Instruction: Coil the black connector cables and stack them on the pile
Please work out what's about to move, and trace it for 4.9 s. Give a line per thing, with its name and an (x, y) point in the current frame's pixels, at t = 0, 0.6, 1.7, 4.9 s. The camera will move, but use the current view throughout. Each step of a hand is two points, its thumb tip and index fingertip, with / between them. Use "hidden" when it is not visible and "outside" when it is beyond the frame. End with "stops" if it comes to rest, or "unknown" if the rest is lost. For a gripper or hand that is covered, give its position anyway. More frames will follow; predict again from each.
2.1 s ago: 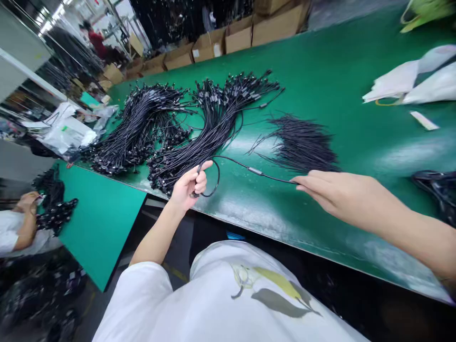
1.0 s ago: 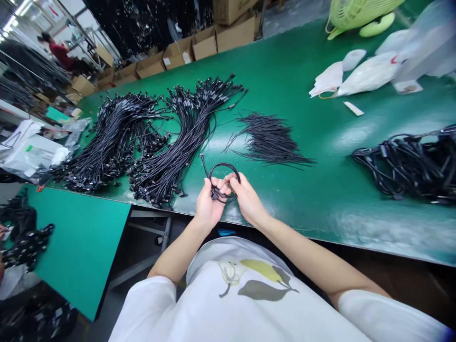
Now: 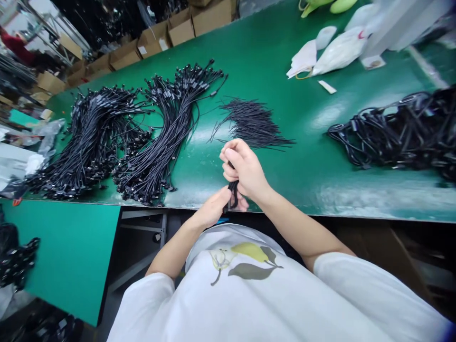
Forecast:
black connector cable: (232, 188) (234, 190) (233, 171) (235, 176)
left hand: (228, 188)/(239, 198) (240, 191)/(233, 199) (234, 175)/(233, 184) (236, 185)/(237, 181)
right hand: (225, 149)/(228, 152) (235, 190)/(228, 188) (301, 134)/(298, 136) (238, 188)/(242, 190)

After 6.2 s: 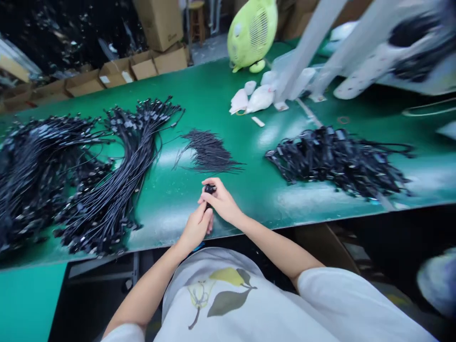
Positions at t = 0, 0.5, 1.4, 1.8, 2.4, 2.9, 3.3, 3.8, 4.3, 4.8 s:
black connector cable: hidden hidden hidden (123, 183) (135, 191) (142, 180) (141, 178) (140, 185) (181, 200) (182, 208)
left hand: (211, 208)/(215, 205) (123, 204)/(122, 193) (102, 172)/(111, 174) (108, 216)/(115, 210) (114, 197)/(125, 196) (100, 199)/(112, 193) (125, 194)/(138, 195) (120, 209)/(128, 194) unknown

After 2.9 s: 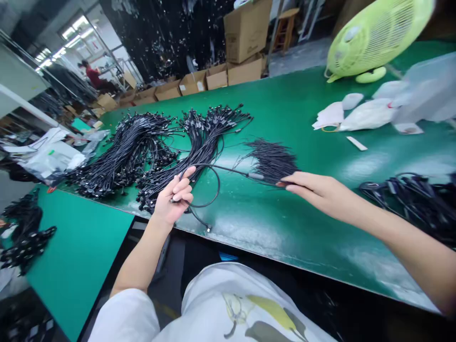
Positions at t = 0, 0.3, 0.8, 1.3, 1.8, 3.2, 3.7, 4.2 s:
black connector cable: (214, 171) (213, 169) (211, 175) (245, 201) (240, 209) (255, 230) (259, 216) (264, 219)
thin black twist tie: hidden hidden hidden hidden hidden hidden (313, 185) (328, 194)
left hand: (181, 176)/(191, 174) (198, 178)/(206, 183) (193, 189)/(199, 180) unknown
right hand: (287, 186)/(277, 186) (281, 211)/(268, 205) (274, 213)/(270, 214) (244, 202)/(250, 183) (246, 200)/(248, 203) (257, 232)/(263, 233) (324, 188)/(323, 190) (338, 203)/(340, 206)

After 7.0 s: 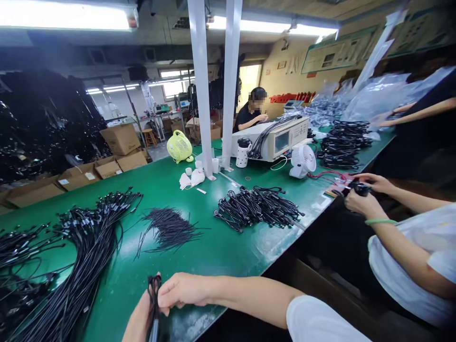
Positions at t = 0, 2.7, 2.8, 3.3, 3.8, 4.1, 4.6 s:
black connector cable: hidden hidden (66, 319) outside outside (120, 336) (62, 309)
right hand: (160, 303)/(164, 305) (176, 257)/(163, 247) (140, 288)/(125, 267) outside (118, 245)/(135, 242) (131, 323)/(145, 309) (169, 263)/(163, 259)

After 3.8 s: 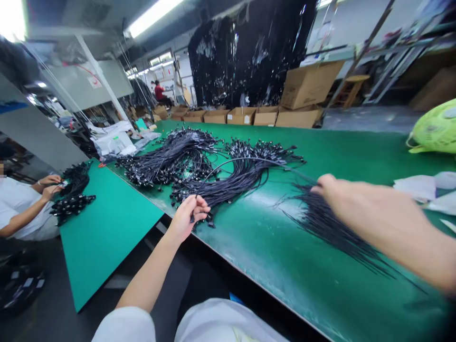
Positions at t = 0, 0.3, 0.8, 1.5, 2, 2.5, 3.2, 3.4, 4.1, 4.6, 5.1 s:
black connector cable: (239, 161) (281, 247) (254, 195) (290, 244) (288, 246) (301, 261) (288, 263) (285, 277) (283, 282) (292, 261) (300, 257)
left hand: (198, 196)/(201, 200) (277, 253)/(279, 260) (226, 197)/(232, 188) (297, 253)/(293, 261) (277, 238)/(277, 254) (303, 283)/(286, 288) (282, 271)/(273, 268) (287, 285)/(276, 280) (297, 278)/(283, 290) (292, 259)/(283, 270) (295, 257)/(293, 255)
right hand: (315, 190)/(329, 201) (285, 248)/(298, 253) (348, 253)/(331, 241) (298, 245)/(296, 249) (306, 228)/(297, 243) (325, 234)/(294, 237) (299, 266)/(300, 275) (302, 280)/(298, 289) (293, 284)/(293, 288) (449, 276)/(453, 298) unknown

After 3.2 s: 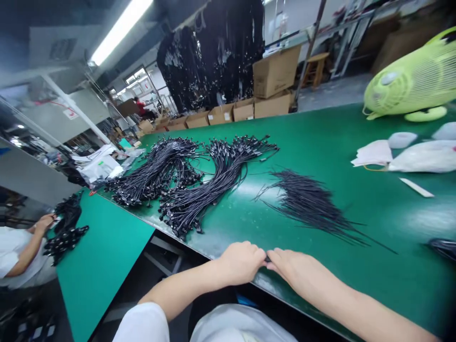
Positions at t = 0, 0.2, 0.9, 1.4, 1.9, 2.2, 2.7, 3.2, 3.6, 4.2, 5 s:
black connector cable: (266, 258) (267, 273) (264, 279) (269, 256) (277, 249) (270, 242) (263, 253) (255, 264) (259, 262) (267, 236) (275, 247)
thin black twist tie: (376, 242) (376, 242) (376, 242) (380, 239) hidden hidden hidden hidden hidden hidden (273, 248)
left hand: (264, 267)/(257, 266) (269, 281)/(261, 278) (273, 272)/(265, 287) (266, 254)/(264, 266) (270, 251)/(274, 248) (268, 245)/(273, 243) (267, 247)/(262, 255) (273, 258)/(260, 261) (278, 256)/(274, 257) (259, 226)/(271, 244) (282, 267)/(270, 255)
right hand: (271, 260)/(276, 268) (280, 273)/(278, 283) (274, 279)/(276, 282) (396, 240)/(408, 260) unknown

